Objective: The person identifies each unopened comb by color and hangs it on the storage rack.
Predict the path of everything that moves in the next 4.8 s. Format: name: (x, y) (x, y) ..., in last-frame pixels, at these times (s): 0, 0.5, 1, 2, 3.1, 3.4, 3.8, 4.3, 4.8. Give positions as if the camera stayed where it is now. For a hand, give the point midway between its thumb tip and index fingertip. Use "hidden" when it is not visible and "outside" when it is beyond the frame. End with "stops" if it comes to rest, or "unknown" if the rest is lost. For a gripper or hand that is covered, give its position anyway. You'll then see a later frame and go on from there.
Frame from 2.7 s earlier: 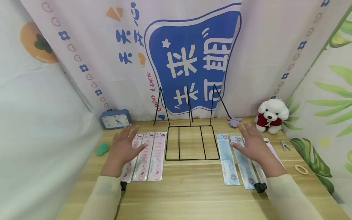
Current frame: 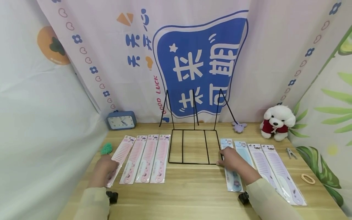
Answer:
pink comb in clear packaging: (121, 159) (119, 149) (135, 142) (148, 144) (162, 119) (166, 118) (167, 115) stops
left hand: (111, 162) (108, 148) (125, 147) (137, 147) (153, 124) (157, 124) (160, 123) (161, 125) (148, 131)

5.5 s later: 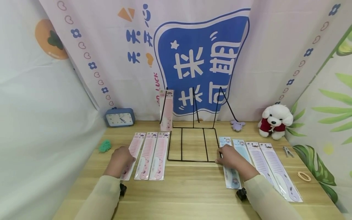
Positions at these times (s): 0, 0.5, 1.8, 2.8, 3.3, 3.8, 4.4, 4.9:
pink comb in clear packaging: (133, 155) (132, 154) (149, 142) (162, 123) (165, 117) (166, 116) (167, 115) (167, 113)
left hand: (126, 158) (122, 155) (138, 145) (153, 129) (155, 124) (156, 122) (155, 122) (141, 149)

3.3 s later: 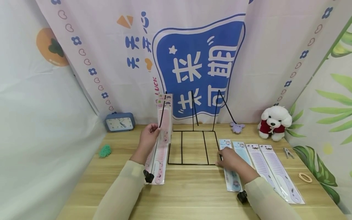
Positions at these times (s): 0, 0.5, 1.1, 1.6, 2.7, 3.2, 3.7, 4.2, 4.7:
pink comb in clear packaging: (149, 162) (149, 162) (149, 162) (146, 160) (136, 145) (146, 145) (156, 147) (156, 146) (159, 137)
left hand: (155, 128) (156, 125) (155, 125) (141, 153) (127, 145) (141, 150) (148, 151) (148, 151) (150, 141)

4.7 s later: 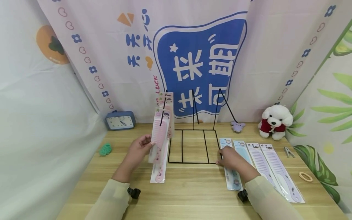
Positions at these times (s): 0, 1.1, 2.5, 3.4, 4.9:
pink comb in clear packaging: (159, 136) (166, 120) stops
pink comb in clear packaging: (161, 161) (161, 161) (161, 158) (142, 157) (154, 146)
left hand: (150, 140) (158, 125) (153, 154) (134, 153) (143, 147)

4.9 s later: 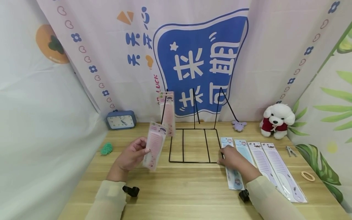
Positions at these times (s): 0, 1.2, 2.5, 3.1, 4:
pink comb in clear packaging: (155, 146) (163, 125) (167, 119) stops
left hand: (144, 147) (154, 124) (158, 124) (156, 128) (168, 152)

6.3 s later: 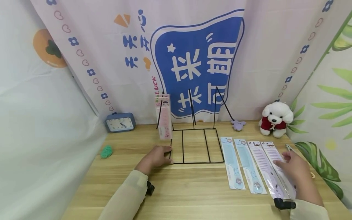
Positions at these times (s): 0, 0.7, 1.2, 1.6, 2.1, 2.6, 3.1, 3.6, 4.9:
purple comb in clear packaging: (281, 169) (281, 169) (281, 167) (284, 160) (269, 137) (227, 143) (199, 150) (199, 149) (191, 116)
right hand: (273, 157) (276, 166) (278, 165) (287, 153) (267, 140) (226, 147) (200, 152) (200, 150) (192, 117)

